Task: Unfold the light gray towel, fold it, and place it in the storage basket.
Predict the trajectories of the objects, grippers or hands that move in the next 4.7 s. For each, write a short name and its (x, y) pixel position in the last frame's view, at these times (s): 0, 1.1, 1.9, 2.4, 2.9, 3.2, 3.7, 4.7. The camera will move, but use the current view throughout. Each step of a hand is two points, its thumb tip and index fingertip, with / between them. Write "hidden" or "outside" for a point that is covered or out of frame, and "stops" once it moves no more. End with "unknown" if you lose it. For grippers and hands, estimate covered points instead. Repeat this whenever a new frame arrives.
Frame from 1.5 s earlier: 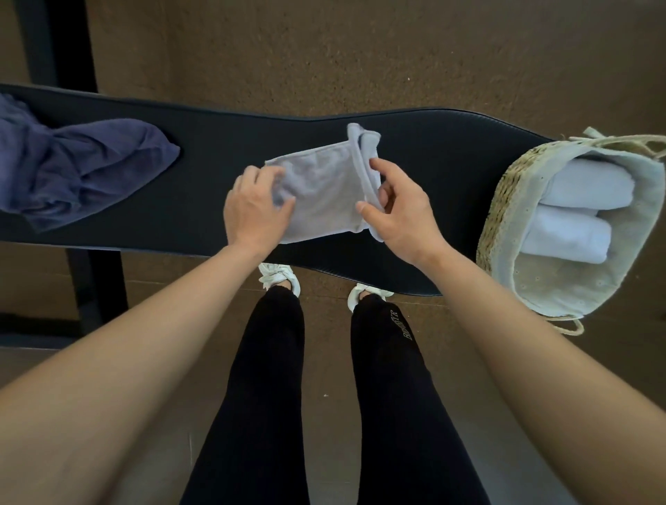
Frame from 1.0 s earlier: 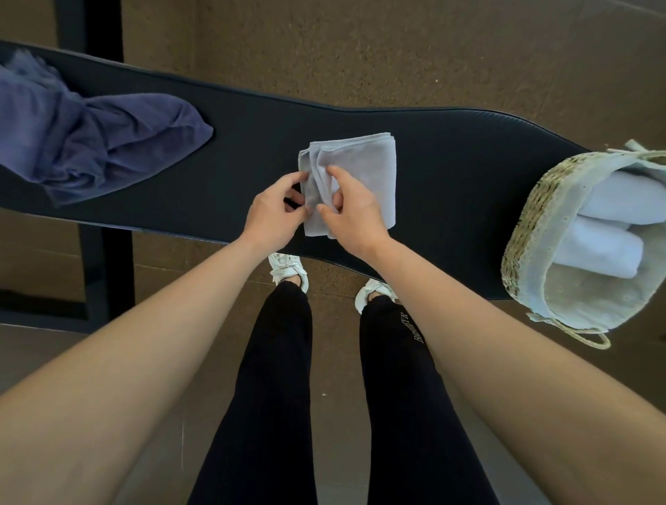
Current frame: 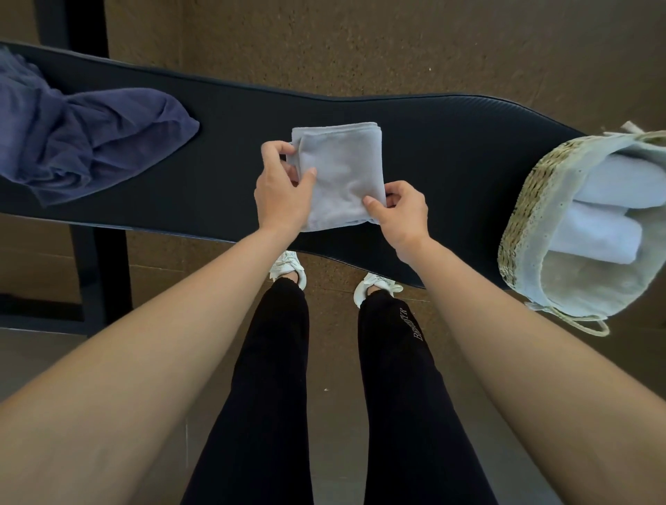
light gray towel: (337, 175) (308, 182) (292, 200) (338, 240) (634, 299) outside (618, 287) (597, 274)
left hand: (310, 169)/(289, 155) (308, 200)/(309, 156) (275, 179)/(299, 136) (325, 235)/(328, 179) (555, 277)/(561, 239) (601, 275)/(578, 251) (558, 275)/(534, 253) (527, 267)/(566, 226)
right hand: (368, 197)/(378, 191) (321, 221)/(327, 171) (296, 229)/(320, 207) (337, 259)/(346, 241) (596, 297)/(595, 269) (657, 283)/(653, 260) (606, 280)/(591, 271) (572, 277)/(596, 232)

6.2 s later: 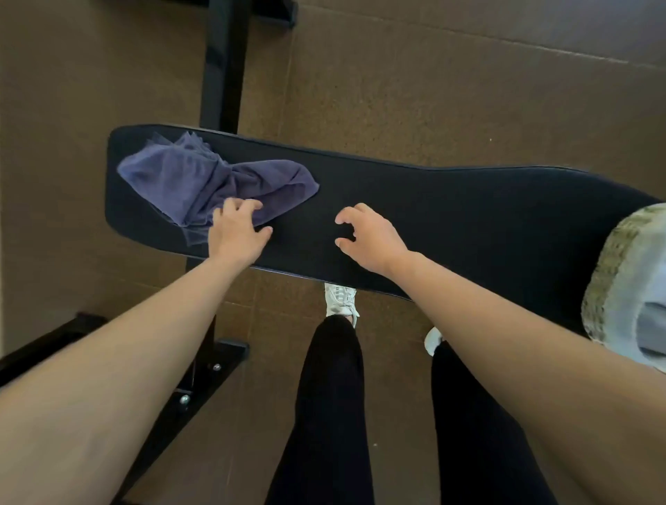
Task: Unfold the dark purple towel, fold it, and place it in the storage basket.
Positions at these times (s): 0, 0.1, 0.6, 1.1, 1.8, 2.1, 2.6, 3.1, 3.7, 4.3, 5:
dark purple towel: (260, 187) (260, 187) (295, 207) (311, 218) (360, 234) (370, 231) (360, 225) (436, 239) (457, 235) (499, 106) (452, 222)
dark purple towel: (172, 175) (172, 175) (172, 175) (172, 175) (277, 183) (223, 200) (243, 208) stops
left hand: (268, 228)/(256, 206) (271, 234)/(260, 211) (290, 232)/(286, 232) (229, 216)/(226, 218) (323, 222)/(351, 194) (290, 223)/(273, 204) (421, 237)/(411, 224) (457, 230)/(468, 229) (478, 237)/(496, 249) (410, 22)/(434, 31) (344, 291)/(343, 298)
right hand: (337, 239)/(338, 220) (324, 238)/(322, 216) (308, 237)/(297, 219) (351, 197)/(351, 208) (392, 236)/(394, 237) (441, 207)/(443, 217) (430, 218)/(424, 223) (490, 218)/(485, 244) (504, 250)/(498, 249) outside (514, 338)/(519, 323)

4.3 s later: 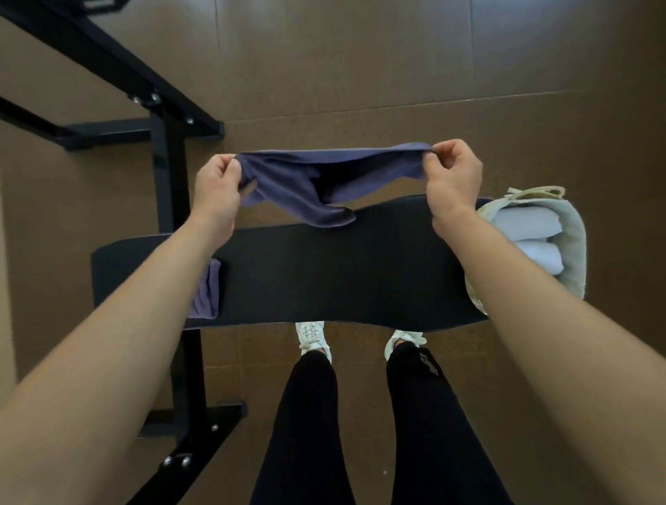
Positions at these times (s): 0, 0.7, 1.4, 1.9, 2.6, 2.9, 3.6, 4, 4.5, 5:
dark purple towel: (328, 179) (346, 254) (341, 260) (340, 274) (346, 268) (348, 259) (338, 258) stops
left hand: (233, 165)/(246, 166) (277, 325)/(280, 331) (292, 329)/(288, 301) (336, 305)/(332, 274) (337, 278)/(331, 246) (309, 244)/(303, 218) (277, 222)/(270, 208) (319, 333)/(312, 313) (294, 328)/(289, 319) (338, 325)/(335, 310)
right hand: (430, 156)/(429, 156) (409, 328)/(418, 315) (404, 322)/(400, 293) (407, 292)/(407, 269) (394, 273)/(396, 241) (401, 247)/(398, 214) (368, 309)/(362, 264) (381, 313)/(378, 293) (387, 308)/(384, 290) (429, 274)/(450, 252)

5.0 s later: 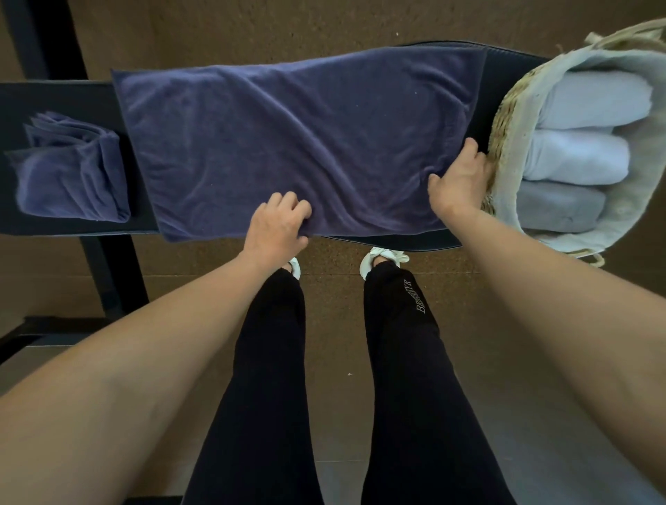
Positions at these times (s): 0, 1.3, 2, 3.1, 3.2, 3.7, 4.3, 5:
dark purple towel: (302, 149) (298, 157) (343, 154) (242, 175) (238, 175) (257, 160) (259, 163) (287, 189)
left hand: (302, 240)/(299, 220) (427, 198)/(428, 195) (419, 216)/(433, 210) (203, 250)/(201, 244) (198, 247)/(197, 242) (196, 234)/(181, 234) (207, 241)/(206, 247) (209, 266)/(204, 261)
right hand: (433, 176)/(468, 145) (437, 139)/(435, 142) (499, 89)/(501, 87) (186, 90)/(184, 86) (175, 87)/(174, 81) (255, 140)/(266, 119) (331, 207)/(338, 210) (364, 246)/(361, 250)

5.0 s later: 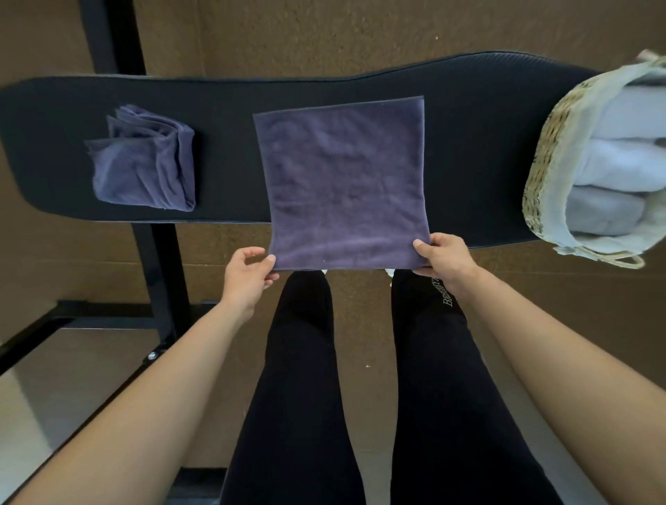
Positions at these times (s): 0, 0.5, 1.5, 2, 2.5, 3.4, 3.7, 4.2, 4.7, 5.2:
dark purple towel: (346, 185) (343, 157) (346, 147) (349, 145) (353, 144) (383, 138) (349, 155) (343, 158) (343, 161) (352, 159)
left hand: (270, 255)/(263, 250) (255, 186)/(260, 181) (326, 153)/(334, 131) (325, 117)/(324, 104) (342, 120)/(338, 111) (374, 193)/(353, 125) (312, 176)/(300, 154) (302, 179)/(305, 154) (345, 197)/(339, 155) (345, 190)/(329, 136)
right hand: (415, 241)/(412, 245) (421, 159)/(416, 158) (396, 113)/(392, 83) (409, 143)/(430, 128) (411, 149)/(426, 124) (444, 144)/(445, 76) (392, 167)/(381, 106) (321, 198)/(303, 146) (371, 189)/(394, 156) (378, 186)/(381, 166)

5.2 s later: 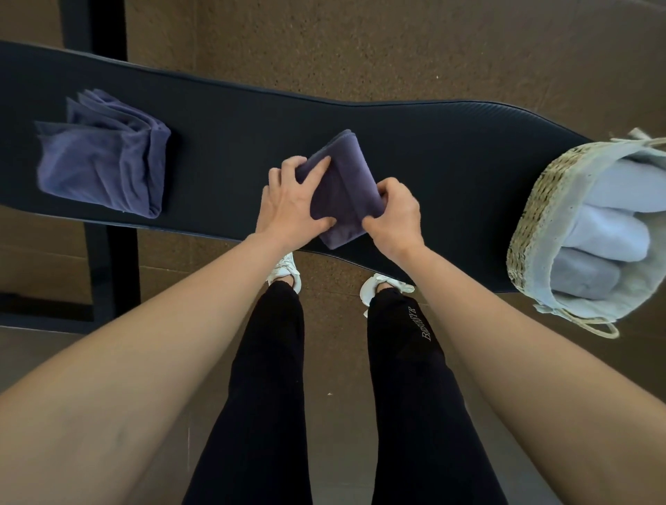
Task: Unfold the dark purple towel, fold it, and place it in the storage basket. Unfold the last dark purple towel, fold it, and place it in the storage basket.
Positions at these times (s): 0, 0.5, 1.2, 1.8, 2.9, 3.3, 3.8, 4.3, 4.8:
dark purple towel: (343, 187) (329, 202) (361, 241) (594, 295) (587, 280) (595, 283) (586, 277) stops
left hand: (331, 218)/(322, 159) (309, 176)/(300, 166) (336, 250)/(331, 224) (572, 283)/(559, 267) (565, 282)/(567, 253) (557, 286)/(591, 266) (551, 286)/(590, 261) (495, 274)/(510, 252) (245, 237)/(250, 220)
right hand: (367, 220)/(372, 200) (350, 249)/(345, 225) (384, 265)/(394, 239) (632, 315)/(652, 302) (623, 294)/(633, 274) (616, 308)/(631, 282) (607, 297)/(632, 274) (549, 286)/(554, 268) (340, 234)/(343, 229)

